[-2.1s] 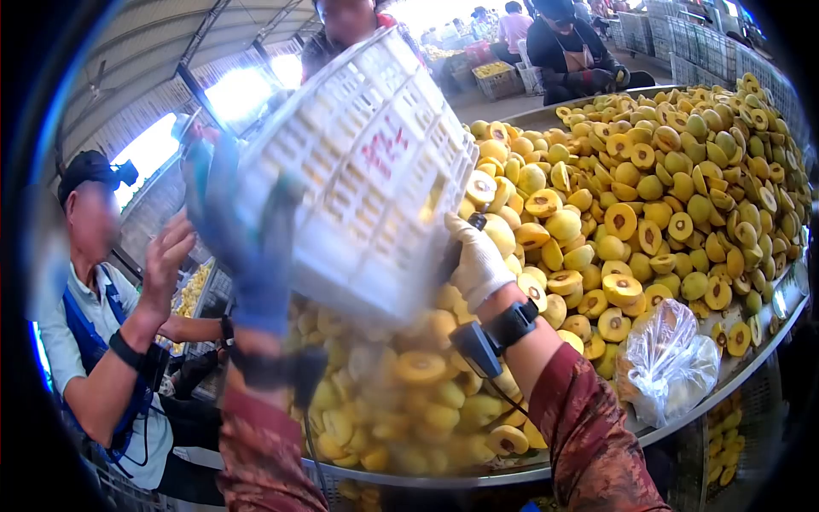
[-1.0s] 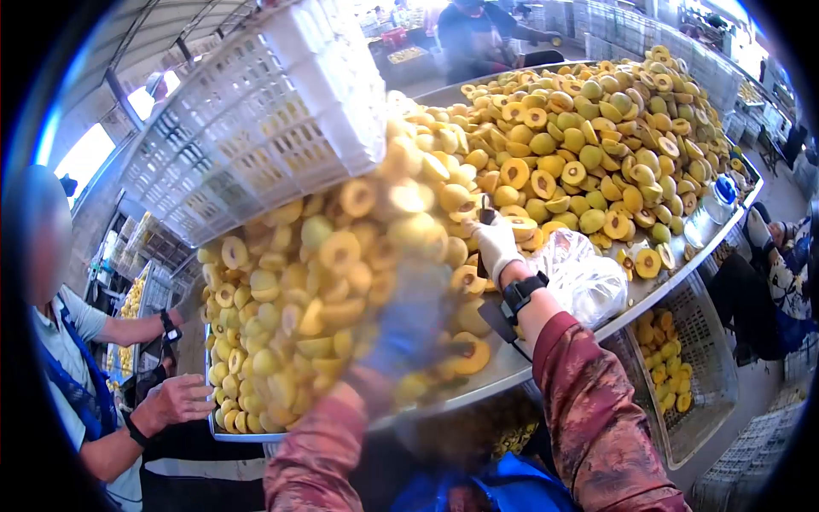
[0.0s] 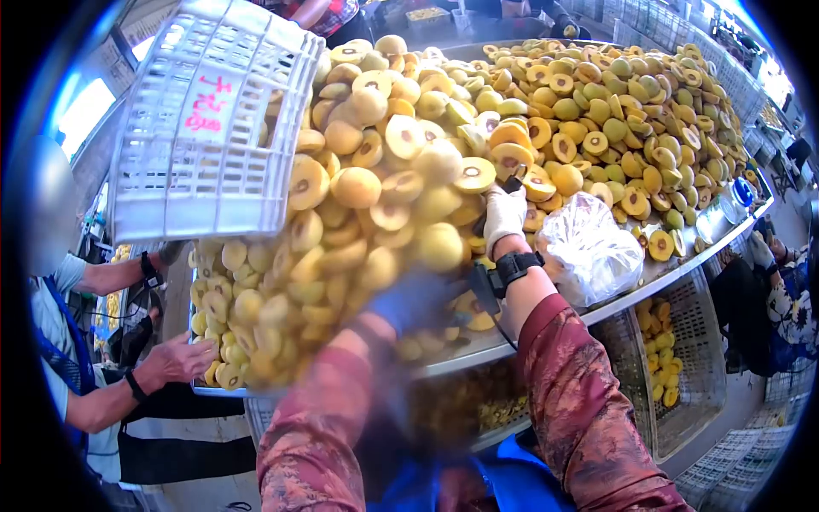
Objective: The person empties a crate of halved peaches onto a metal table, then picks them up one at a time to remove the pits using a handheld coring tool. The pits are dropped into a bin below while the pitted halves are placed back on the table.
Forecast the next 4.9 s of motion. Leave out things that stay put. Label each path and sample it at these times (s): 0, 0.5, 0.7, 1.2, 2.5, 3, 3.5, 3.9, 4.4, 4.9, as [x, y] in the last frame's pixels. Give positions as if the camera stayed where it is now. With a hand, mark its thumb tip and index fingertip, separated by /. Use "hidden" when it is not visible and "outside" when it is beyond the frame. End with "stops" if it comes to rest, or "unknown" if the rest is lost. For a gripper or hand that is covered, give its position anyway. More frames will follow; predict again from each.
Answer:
black-handled coring tool: [511, 187] [517, 191] [510, 197] [538, 213] [538, 305] [471, 367] [422, 391] [408, 394] stops
yellow peach half: hidden hidden hidden hidden hidden [413, 373] [394, 382] [384, 392] [388, 392] [396, 389]
left hand: [467, 321]/[475, 285] [460, 330]/[466, 299] [458, 334]/[475, 296] [450, 350]/[460, 326] [390, 387]/[412, 348] [368, 358]/[401, 335] [358, 374]/[381, 343] [376, 398]/[373, 358] [390, 389]/[376, 367] [380, 383]/[384, 358]
right hand: [481, 178]/[502, 175] [490, 184]/[505, 182] [487, 194]/[497, 190] [503, 238]/[529, 214] [503, 313]/[519, 290] [445, 385]/[462, 350] [411, 406]/[422, 383] [401, 408]/[409, 388] [398, 402]/[406, 403] [402, 406]/[408, 391]

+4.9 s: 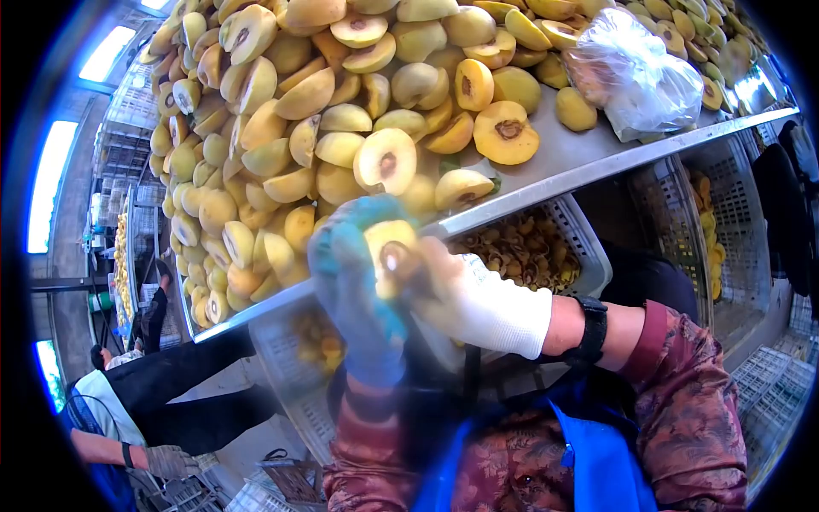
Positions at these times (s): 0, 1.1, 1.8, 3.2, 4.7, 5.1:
black-handled coring tool: [412, 275] [409, 288] [410, 280] [413, 287] [434, 309] [453, 314]
yellow peach half: [390, 256] [389, 262] [397, 250] [400, 255] [431, 268] [421, 265]
left hand: [357, 246]/[365, 208] [345, 255]/[373, 218] [375, 247]/[370, 215] [375, 248]/[376, 217] [407, 240]/[424, 226] [451, 269]/[449, 243]
right hand: [410, 290]/[416, 265] [405, 306]/[403, 270] [403, 295]/[406, 268] [412, 312]/[408, 272] [420, 346]/[427, 340] [432, 348]/[446, 345]

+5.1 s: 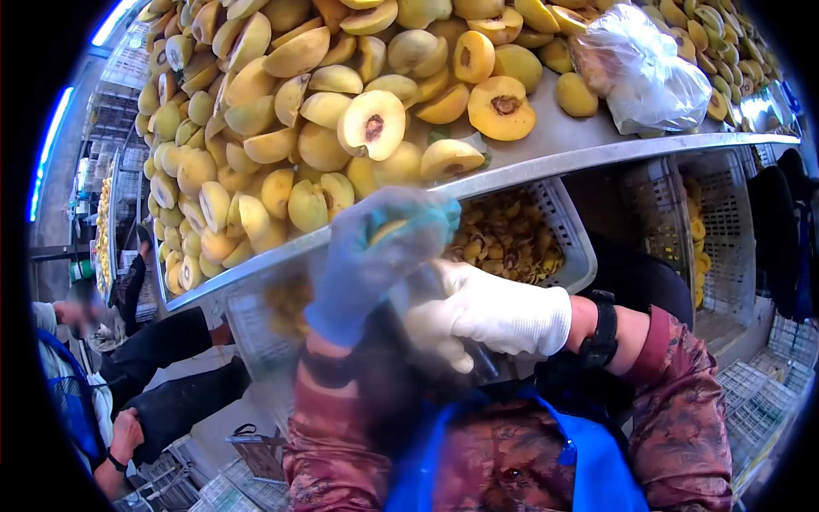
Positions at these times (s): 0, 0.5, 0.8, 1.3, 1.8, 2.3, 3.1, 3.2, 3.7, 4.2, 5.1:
black-handled coring tool: [430, 289] [435, 311] [404, 319] [409, 314] [471, 268] [483, 189] [441, 213] [431, 218] [403, 236] [391, 250] [433, 177]
yellow peach half: [399, 233] [403, 248] [382, 256] [372, 254] [228, 301] hidden hidden hidden hidden hidden hidden
yellow peach half: [372, 125] [372, 125] [372, 125] [372, 125] [372, 125] [380, 148] [393, 189] [390, 191] [376, 204] [366, 214] [380, 182]
left hand: [432, 240]/[432, 212] [448, 262]/[447, 232] [423, 268]/[421, 221] [322, 205]/[385, 187] [186, 284]/[215, 256] [400, 131]/[375, 76] [311, 168]/[375, 132] [311, 172]/[363, 134] [302, 190]/[357, 151] [317, 199]/[347, 159] [340, 185]/[345, 140]
right hand: [404, 325]/[421, 322] [417, 350]/[440, 351] [399, 355]/[432, 361] [381, 333]/[385, 301] [489, 277]/[476, 255] [456, 219]/[451, 179] [428, 243]/[448, 211] [423, 248]/[437, 208] [407, 207]/[417, 263] [393, 223]/[386, 250] [407, 220]/[421, 154]

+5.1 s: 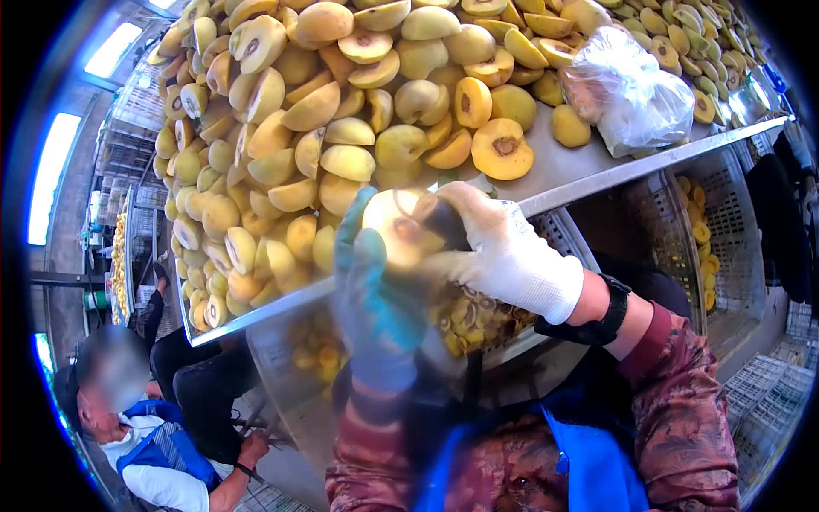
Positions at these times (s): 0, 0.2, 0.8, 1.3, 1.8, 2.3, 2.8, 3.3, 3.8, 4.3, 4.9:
black-handled coring tool: [445, 224] [454, 213] [454, 219] [434, 254] [418, 276] [405, 287] [413, 299] [419, 310] [440, 335] [430, 343] [430, 337]
yellow peach half: [399, 229] [402, 232] [422, 257] [378, 250] [386, 261] [384, 270] [389, 270] [406, 269] [423, 288] [406, 290] [410, 281]
left hand: [366, 236]/[366, 194] [385, 253]/[377, 200] [400, 239]/[403, 205] [321, 244]/[351, 193] [343, 272]/[355, 213] [337, 280]/[346, 223] [362, 281]/[354, 235] [373, 258]/[396, 230] [398, 272]/[424, 251] [368, 275]/[406, 249] [381, 264]/[420, 238]
right hand: [426, 263]/[434, 204] [443, 240]/[444, 196] [452, 245]/[443, 204] [423, 283]/[440, 247] [425, 259]/[424, 290] [404, 314]/[412, 284] [402, 329]/[403, 301] [412, 345]/[408, 319] [427, 376]/[444, 371] [423, 389]/[439, 385] [426, 383]/[441, 376]

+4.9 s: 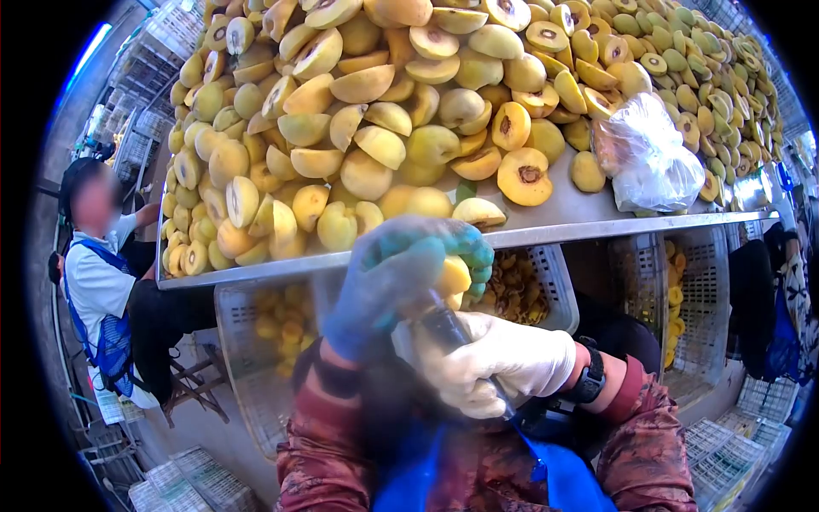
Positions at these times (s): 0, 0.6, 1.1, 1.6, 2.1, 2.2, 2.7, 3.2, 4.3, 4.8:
black-handled coring tool: [450, 333] [437, 308] [470, 310] [496, 282] [477, 267] [470, 266] [490, 236] [461, 271] [429, 295] [447, 320]
yellow peach half: [448, 276] [429, 263] hidden hidden hidden hidden hidden hidden hidden hidden
yellow peach half: [479, 212] [479, 212] [479, 212] [463, 223] [443, 237] [437, 238] [445, 256] [417, 251] [416, 262] [441, 285]
left hand: [427, 254]/[460, 239] [406, 218]/[423, 198] [270, 300]/[247, 273] [490, 210]/[506, 180] [406, 204]/[443, 188] [398, 200]/[448, 192] [443, 229]/[467, 210] [360, 215]/[418, 180] [402, 248]/[420, 206] [457, 254]/[470, 252]
right hand: [441, 375]/[450, 372] [443, 310]/[449, 294] [487, 317]/[481, 306] [496, 306]/[501, 282] [464, 295]/[477, 251] [462, 292]/[471, 247] [482, 252]/[489, 215] [449, 290]/[468, 264] [428, 316]/[432, 281] [443, 350]/[446, 331]

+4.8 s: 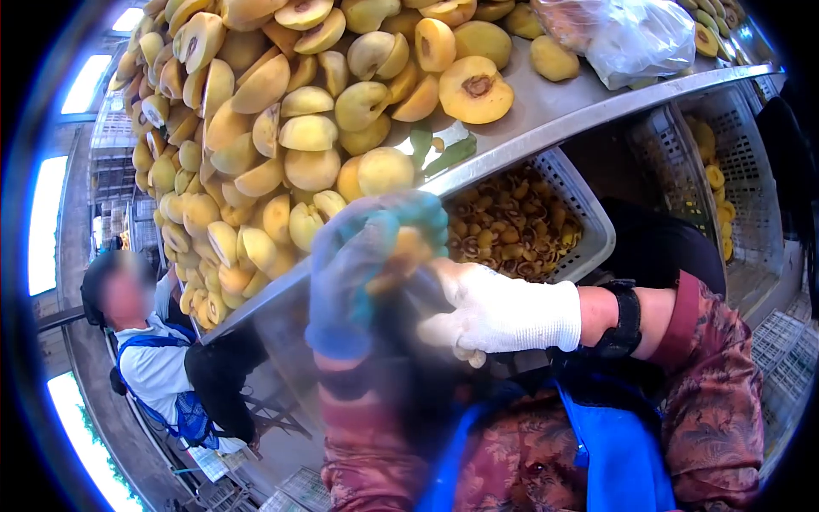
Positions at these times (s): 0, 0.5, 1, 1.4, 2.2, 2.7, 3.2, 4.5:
black-handled coring tool: [424, 291] [427, 312] [417, 320] [408, 323] [484, 266] [473, 255] [473, 193] [416, 253]
yellow peach half: [402, 253] [421, 261] [420, 261] [417, 255] hidden hidden hidden hidden
yellow peach half: [386, 172] [386, 172] [386, 172] [386, 172] [386, 172] [373, 167] [357, 162] [378, 231]
left hand: [375, 220]/[414, 206] [382, 251]/[417, 221] [354, 266]/[401, 225] [310, 255]/[395, 204] [233, 313]/[230, 292] [407, 195]/[419, 172] [340, 158]/[351, 111] [312, 234]/[343, 167]
right hand: [421, 328]/[432, 302] [414, 356]/[424, 341] [413, 374]/[433, 366] [414, 370]/[430, 360] [504, 263]/[492, 249] [498, 275]/[483, 253] [450, 241]/[454, 179] [419, 285]/[415, 237]

